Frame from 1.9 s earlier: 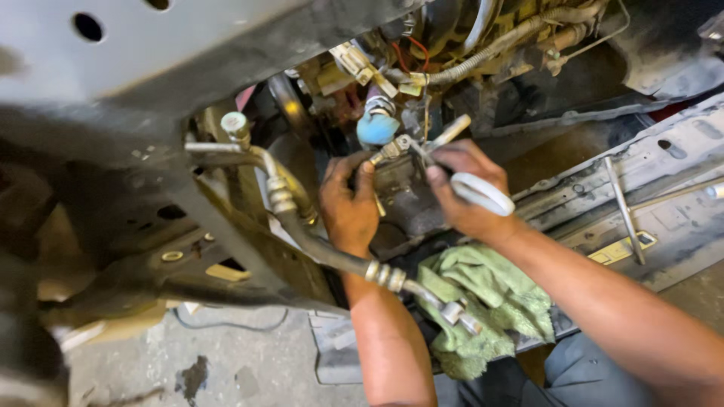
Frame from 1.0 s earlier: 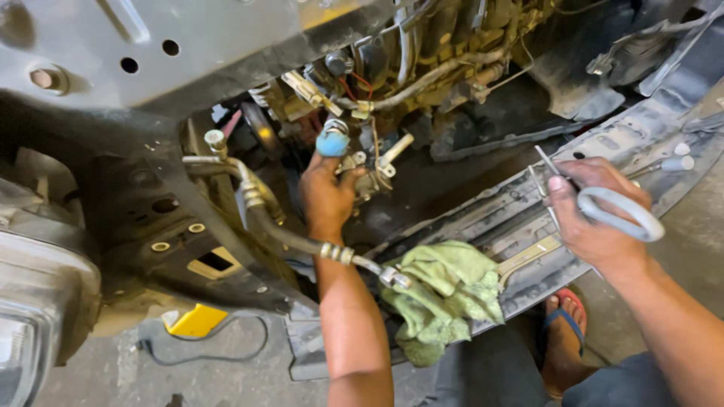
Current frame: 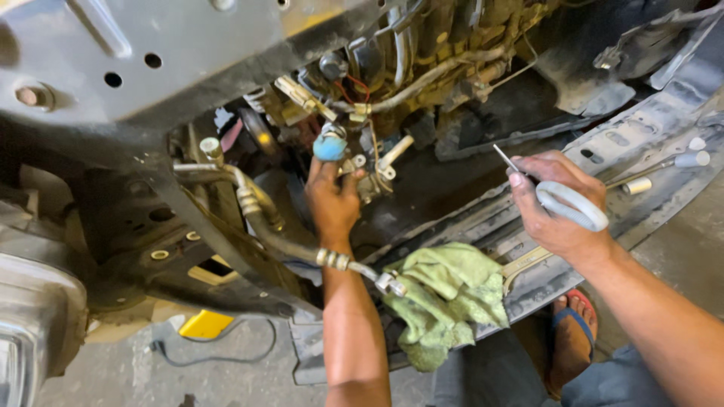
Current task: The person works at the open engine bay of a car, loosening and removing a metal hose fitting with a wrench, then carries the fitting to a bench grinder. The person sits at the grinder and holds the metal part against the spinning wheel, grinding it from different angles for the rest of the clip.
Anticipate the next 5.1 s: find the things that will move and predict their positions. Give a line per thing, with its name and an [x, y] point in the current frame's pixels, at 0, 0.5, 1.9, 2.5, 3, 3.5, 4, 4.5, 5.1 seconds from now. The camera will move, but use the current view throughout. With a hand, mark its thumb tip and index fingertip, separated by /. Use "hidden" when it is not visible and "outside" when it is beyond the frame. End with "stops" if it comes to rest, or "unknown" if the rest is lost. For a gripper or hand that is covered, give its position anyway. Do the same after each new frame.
scissors with grey loop handles: [547, 192] [554, 190] [579, 188] [481, 275] [408, 159] [386, 189] [431, 217] [554, 245] [500, 268]
metal hose fitting with short tube: [351, 167] [354, 166] [492, 187] [443, 292] [399, 227] [395, 232] [391, 237] [447, 223] [452, 246]
green rag: [446, 301] [446, 301] [446, 301] [447, 321] [375, 166] [369, 178] [340, 183] stops
left hand: [363, 169]/[341, 149] [371, 158]/[341, 158] [486, 171]/[509, 184] [476, 295]/[467, 262] [398, 232]/[378, 217] [323, 152]/[317, 152] [394, 239]/[379, 224] [433, 219]/[446, 188] [429, 241]/[464, 217]
right hand: [515, 175]/[518, 162] [519, 171]/[523, 161] [539, 193]/[541, 182] [426, 284]/[428, 257] [383, 184]/[377, 150] [387, 208]/[364, 168] [433, 222]/[415, 181] [533, 245]/[518, 211] [469, 253]/[465, 240]

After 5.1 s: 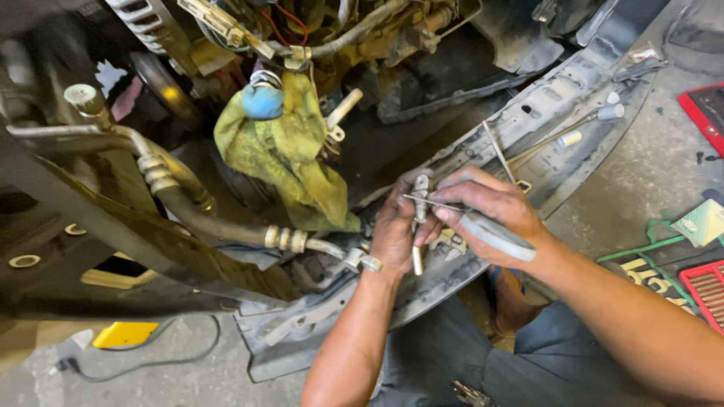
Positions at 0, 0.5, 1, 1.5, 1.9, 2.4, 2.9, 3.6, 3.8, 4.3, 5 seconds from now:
scissors with grey loop handles: [475, 225] [461, 229] [465, 245] [464, 247] [460, 237] [456, 240] [455, 242] [462, 236] [453, 240] [453, 241] [464, 227]
metal hose fitting with short tube: [420, 208] [411, 206] [412, 210] [406, 210] [402, 208] [397, 206] stops
left hand: [397, 204]/[428, 176] [390, 206]/[415, 176] [390, 201]/[418, 180] [383, 199]/[411, 178] [382, 201]/[406, 178] [374, 195]/[403, 174] stops
right hand: [441, 213]/[437, 199] [431, 215]/[420, 206] [431, 238]/[419, 227] [433, 232]/[422, 221] [431, 236]/[420, 218] [428, 234]/[416, 222] [422, 239]/[413, 225] [426, 225]/[416, 215] [425, 236]/[411, 222] [428, 230]/[417, 218] [422, 224]/[413, 215]

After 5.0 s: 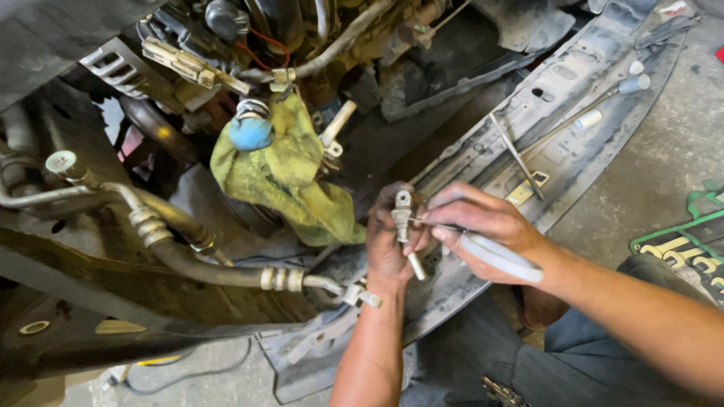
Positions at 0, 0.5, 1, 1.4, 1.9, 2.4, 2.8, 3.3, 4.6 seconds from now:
scissors with grey loop handles: [477, 244] [470, 254] [461, 266] [464, 267] [473, 270] [480, 287] [472, 293] [489, 269] [480, 282]
right hand: [431, 242]/[420, 236] [432, 244]/[421, 232] [421, 258]/[410, 246] [423, 259]/[411, 247] [433, 259]/[420, 249] [444, 274]/[426, 257] [443, 275]/[426, 259] [450, 258]/[440, 242] [443, 262]/[430, 244]

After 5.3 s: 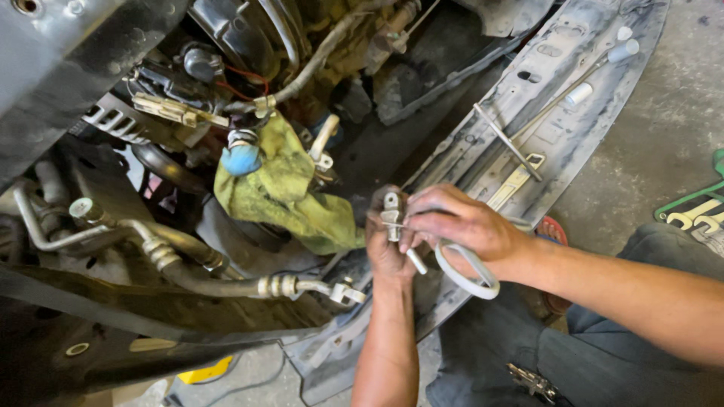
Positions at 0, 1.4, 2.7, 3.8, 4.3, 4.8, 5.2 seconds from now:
scissors with grey loop handles: [450, 253] [601, 92] stops
metal hose fitting with short tube: [393, 224] [394, 245] hidden outside outside outside outside
left hand: [370, 220]/[393, 194] [365, 231]/[397, 215] unknown
right hand: [429, 246]/[410, 229] [540, 259]/[551, 199] unknown

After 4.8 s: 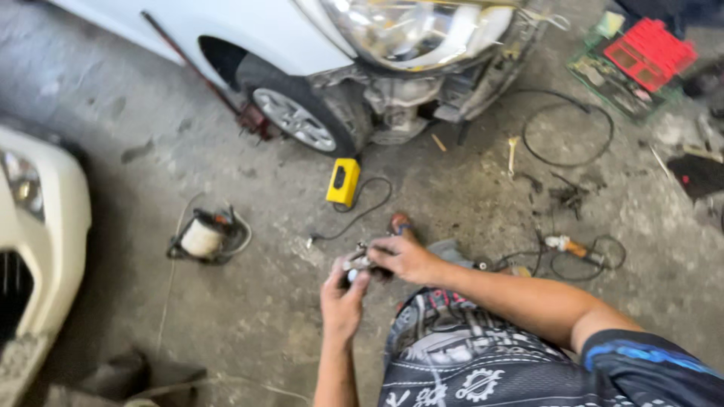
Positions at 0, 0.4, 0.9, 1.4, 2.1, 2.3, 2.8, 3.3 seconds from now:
metal hose fitting with short tube: [359, 262] [426, 189] [563, 48] outside outside outside outside outside
dark fabric tool bag: [662, 11] [662, 11] [662, 11] [662, 11] [662, 11] [662, 11] outside outside
left hand: [366, 274]/[364, 259] [432, 198]/[432, 194] [569, 53]/[565, 60] outside outside outside outside outside
right hand: [368, 254]/[369, 267] [463, 178]/[453, 191] [609, 74]/[603, 82] outside outside outside outside outside

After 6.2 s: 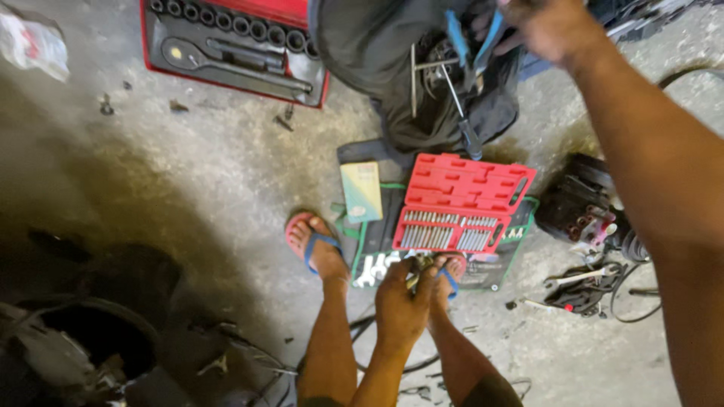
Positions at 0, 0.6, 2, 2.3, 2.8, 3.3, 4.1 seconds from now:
metal hose fitting with short tube: [417, 270] [406, 276] [384, 264] [375, 268] [482, 383] hidden hidden
dark fabric tool bag: [419, 62] [442, 45] stops
blue-handled cutting pliers: [473, 54] [444, 112] stops
long-nose pliers with teal handles: hidden hidden hidden [479, 103] [542, 371] hidden hidden
left hand: [441, 254]/[431, 248] [429, 256]/[420, 248] [403, 250]/[396, 245] [395, 242]/[388, 238] [499, 400]/[494, 350] unknown
right hand: outside [442, 26]/[439, 37] unknown

